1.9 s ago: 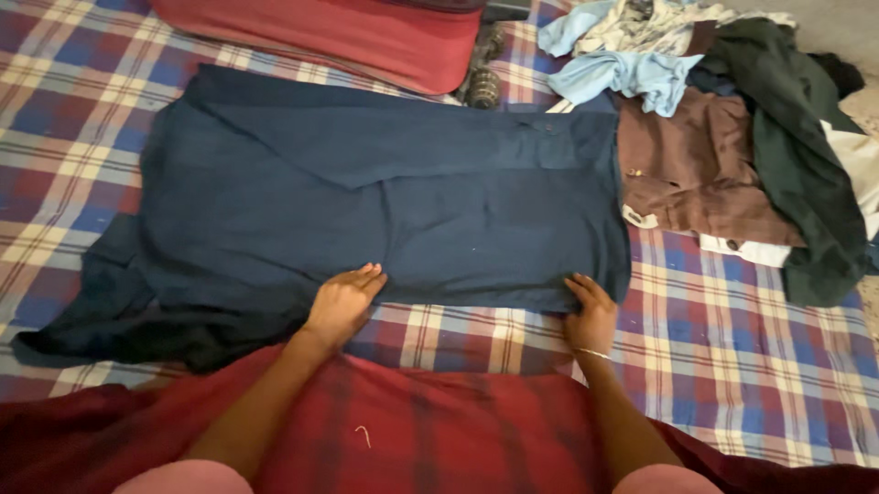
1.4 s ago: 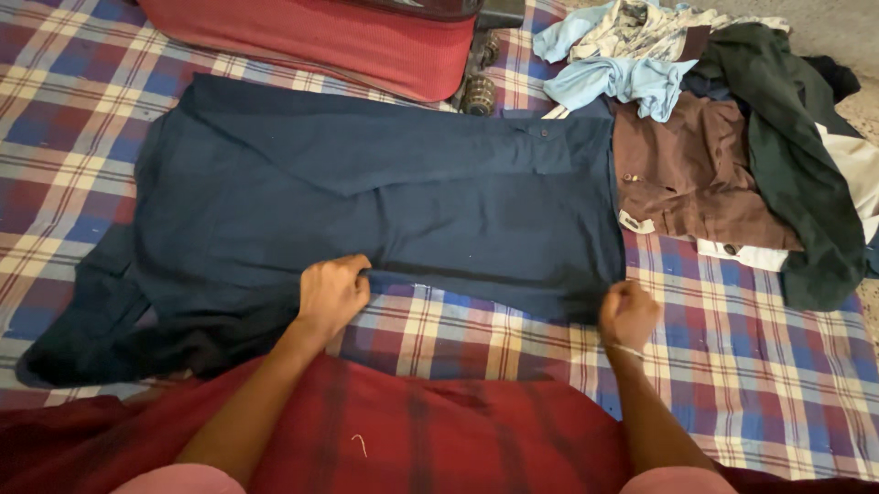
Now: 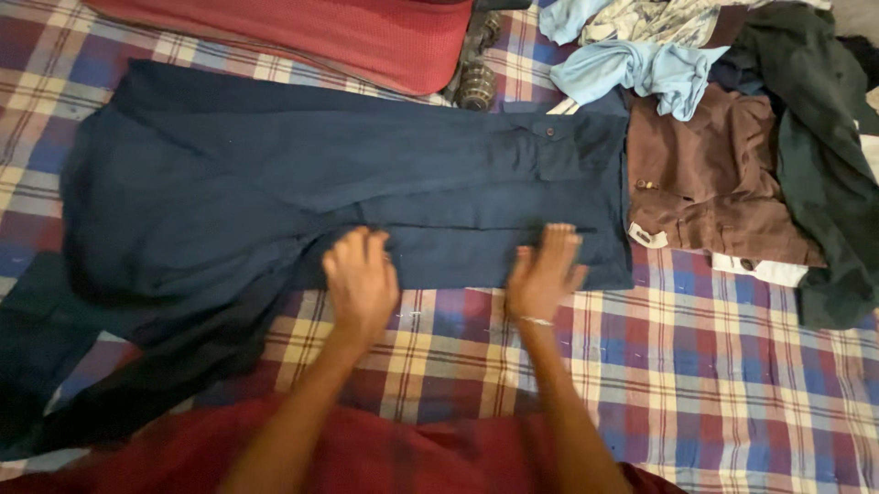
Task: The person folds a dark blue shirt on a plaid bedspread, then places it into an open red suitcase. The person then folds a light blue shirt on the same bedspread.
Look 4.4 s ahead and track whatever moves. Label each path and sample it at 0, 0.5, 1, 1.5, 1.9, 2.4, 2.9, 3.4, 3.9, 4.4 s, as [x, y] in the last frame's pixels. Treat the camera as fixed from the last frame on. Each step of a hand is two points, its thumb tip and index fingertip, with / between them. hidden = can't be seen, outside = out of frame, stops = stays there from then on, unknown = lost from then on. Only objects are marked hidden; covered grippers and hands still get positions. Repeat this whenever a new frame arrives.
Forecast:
dark blue shirt: [343, 192] [352, 192] [380, 207] [358, 201] [342, 196] [362, 193] [357, 199] [384, 198] [363, 203] [356, 210]
left hand: [379, 256]/[375, 227] [412, 263]/[388, 221] [316, 240]/[320, 238] [136, 215]/[137, 207] [89, 184]/[87, 171] [103, 215]/[100, 226] [157, 202]/[167, 207] [177, 196]/[248, 208] [135, 195]/[241, 208] [113, 209]/[225, 211]
right hand: [534, 250]/[561, 228] [576, 235]/[609, 221] [307, 294]/[309, 267] [147, 362]/[135, 352] [196, 65]/[207, 50] [273, 231]/[289, 183] [271, 210]/[286, 181] [227, 148]/[227, 155] [266, 42]/[250, 1] [359, 182]/[329, 165]

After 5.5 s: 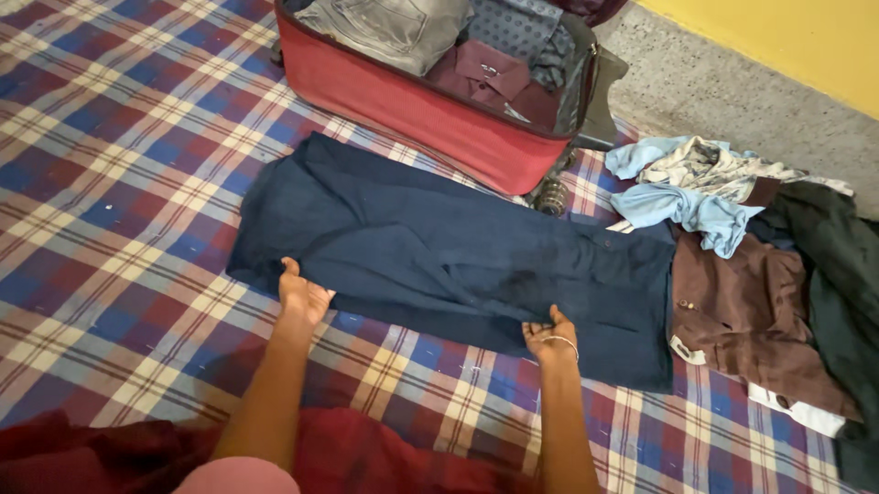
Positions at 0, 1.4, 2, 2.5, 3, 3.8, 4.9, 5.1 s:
left hand: [285, 255]/[318, 246] [319, 253]/[326, 248] [317, 246]/[333, 238] [336, 263]/[318, 264] [422, 230]/[408, 211] [399, 252]/[373, 224] [254, 255]/[238, 262] [318, 265]/[297, 246]
right hand: [558, 298]/[545, 300] [618, 286]/[640, 283] [629, 316]/[636, 321] [542, 303]/[560, 284] [459, 313]/[468, 278] [475, 305]/[483, 280] stops

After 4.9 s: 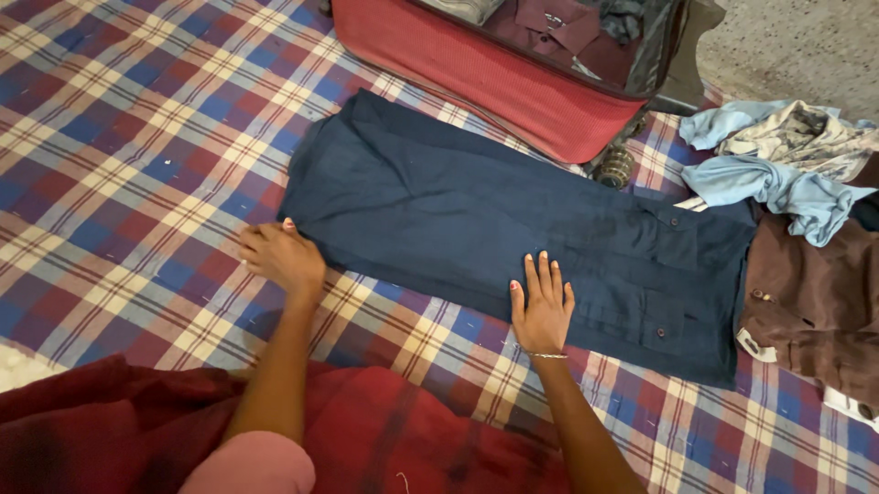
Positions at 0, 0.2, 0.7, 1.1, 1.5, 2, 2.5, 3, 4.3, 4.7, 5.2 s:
dark blue shirt: [501, 236] [499, 233] [502, 234] [487, 227] [477, 221] [485, 226] [509, 244] [515, 250] [419, 209] [420, 208] [426, 203]
left hand: [290, 219]/[275, 225] [353, 233]/[332, 212] [394, 242]/[359, 214] [512, 275]/[495, 232] [585, 289]/[577, 242] [697, 270]/[696, 228] [747, 291]/[724, 231] [718, 265]/[708, 245] [475, 144]/[492, 154] [468, 156]/[467, 159] [510, 241]/[513, 223]
right hand: [514, 283]/[530, 256] [513, 283]/[529, 254] [535, 288]/[553, 262] [627, 312]/[656, 294] [663, 322]/[726, 376] [672, 330]/[722, 374] [680, 329]/[740, 372] [675, 331]/[742, 372] [500, 321]/[508, 275] [453, 316]/[489, 271] [537, 268]/[580, 247]

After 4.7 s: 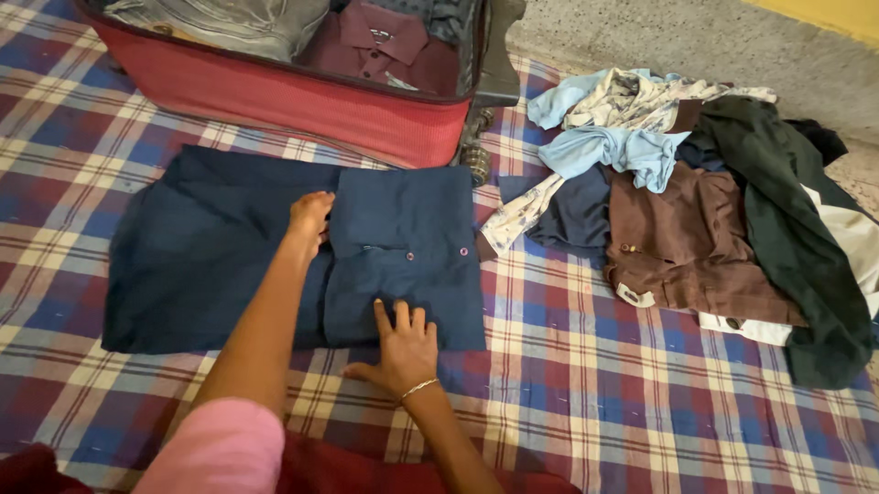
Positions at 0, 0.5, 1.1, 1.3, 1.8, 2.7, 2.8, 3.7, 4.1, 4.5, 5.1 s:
dark blue shirt: [295, 255] [298, 250] [295, 250] [297, 251] [296, 252] [345, 285] [352, 283] [353, 280] [349, 275] [348, 281] [363, 283]
left hand: [337, 189]/[340, 191] [393, 264]/[392, 246] [353, 245]/[345, 232] [404, 273]/[389, 238] [405, 281]/[383, 243] [449, 317]/[431, 279] [448, 311]/[430, 272] [452, 301]/[437, 262] [500, 279]/[485, 248] [545, 274]/[526, 246] [524, 264]/[530, 243]
right hand: [351, 357]/[377, 301] [425, 282]/[459, 252] [426, 285]/[452, 257] [429, 285]/[457, 257] [461, 284]/[481, 285] [526, 293]/[535, 278] [471, 286]/[484, 256] [521, 270]/[540, 251] [521, 326]/[551, 317] [530, 327]/[544, 337] [532, 333]/[539, 337]

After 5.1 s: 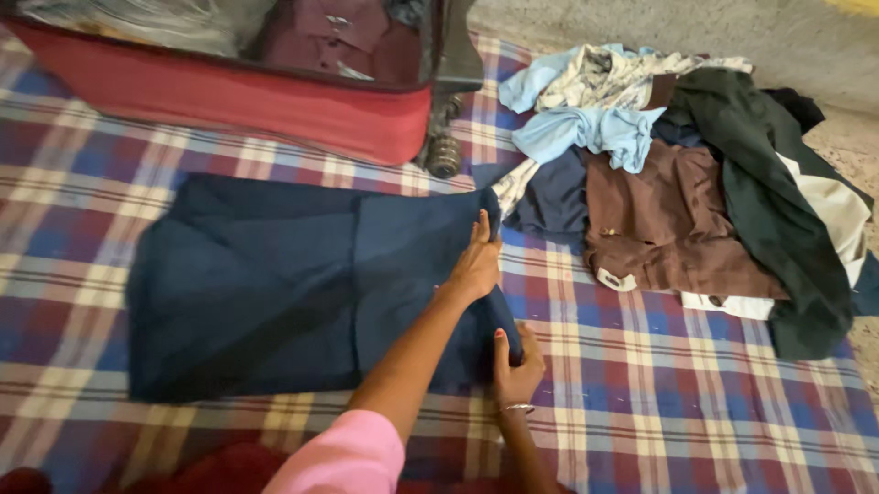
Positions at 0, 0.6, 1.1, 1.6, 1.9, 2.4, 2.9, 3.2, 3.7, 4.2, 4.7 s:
dark blue shirt: [323, 288] [237, 295] [220, 292] [203, 302] [189, 305] [195, 296] [297, 220] [338, 282] [338, 299] [330, 300] [340, 300]
left hand: [491, 259]/[497, 237] [257, 230]/[245, 193] [159, 254]/[146, 212] [108, 263]/[106, 230] [146, 242]/[122, 222] [309, 248]/[261, 216] [265, 191]/[241, 156] [262, 317]/[248, 302] [221, 346]/[223, 338] [308, 307]/[267, 272] [310, 281]/[268, 245]
right hand: [497, 330]/[506, 334] [188, 349]/[213, 344] [93, 380]/[113, 368] [149, 370]/[155, 358] [256, 336]/[301, 309] [280, 342]/[286, 337] [374, 290]/[364, 261] [417, 360]/[390, 323] [413, 377]/[403, 357] [351, 313]/[366, 279] [357, 283]/[370, 249]

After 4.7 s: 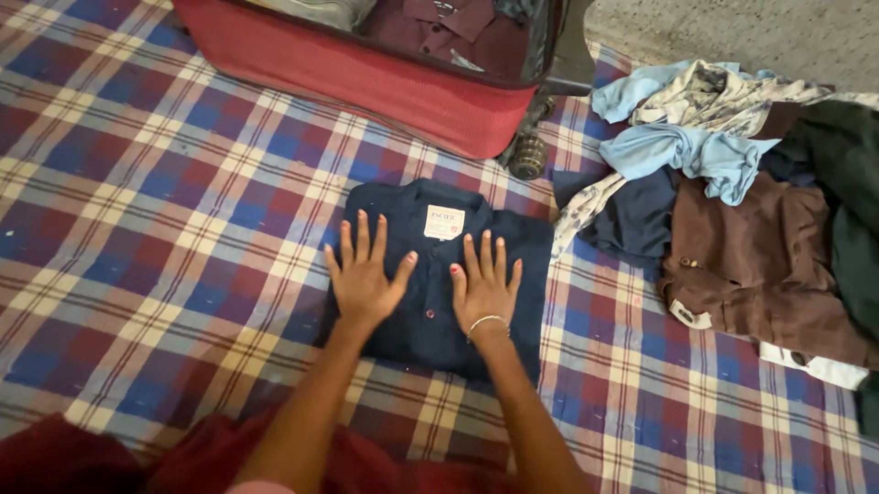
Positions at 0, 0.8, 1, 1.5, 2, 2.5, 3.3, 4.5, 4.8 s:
dark blue shirt: [437, 281] [439, 276] [438, 280] [443, 288] [474, 276] [526, 61] [464, 16] [464, 50] [472, 61]
folded grey jeans: [316, 10] [316, 10] [316, 10] [316, 10] [316, 10] [316, 10] [316, 10] [316, 10] outside
left hand: [413, 258]/[379, 217] [396, 238]/[364, 198] [388, 263]/[357, 222] [377, 265]/[344, 262] [401, 236]/[395, 228] outside outside [394, 24]/[384, 3] [374, 19]/outside
right hand: [455, 268]/[471, 236] [491, 262]/[521, 240] [497, 298]/[533, 280] [507, 307]/[530, 298] [543, 287]/[538, 281] [617, 77]/[618, 71] [517, 42]/[535, 20] [452, 59]/[458, 24] [398, 42]/[405, 6]

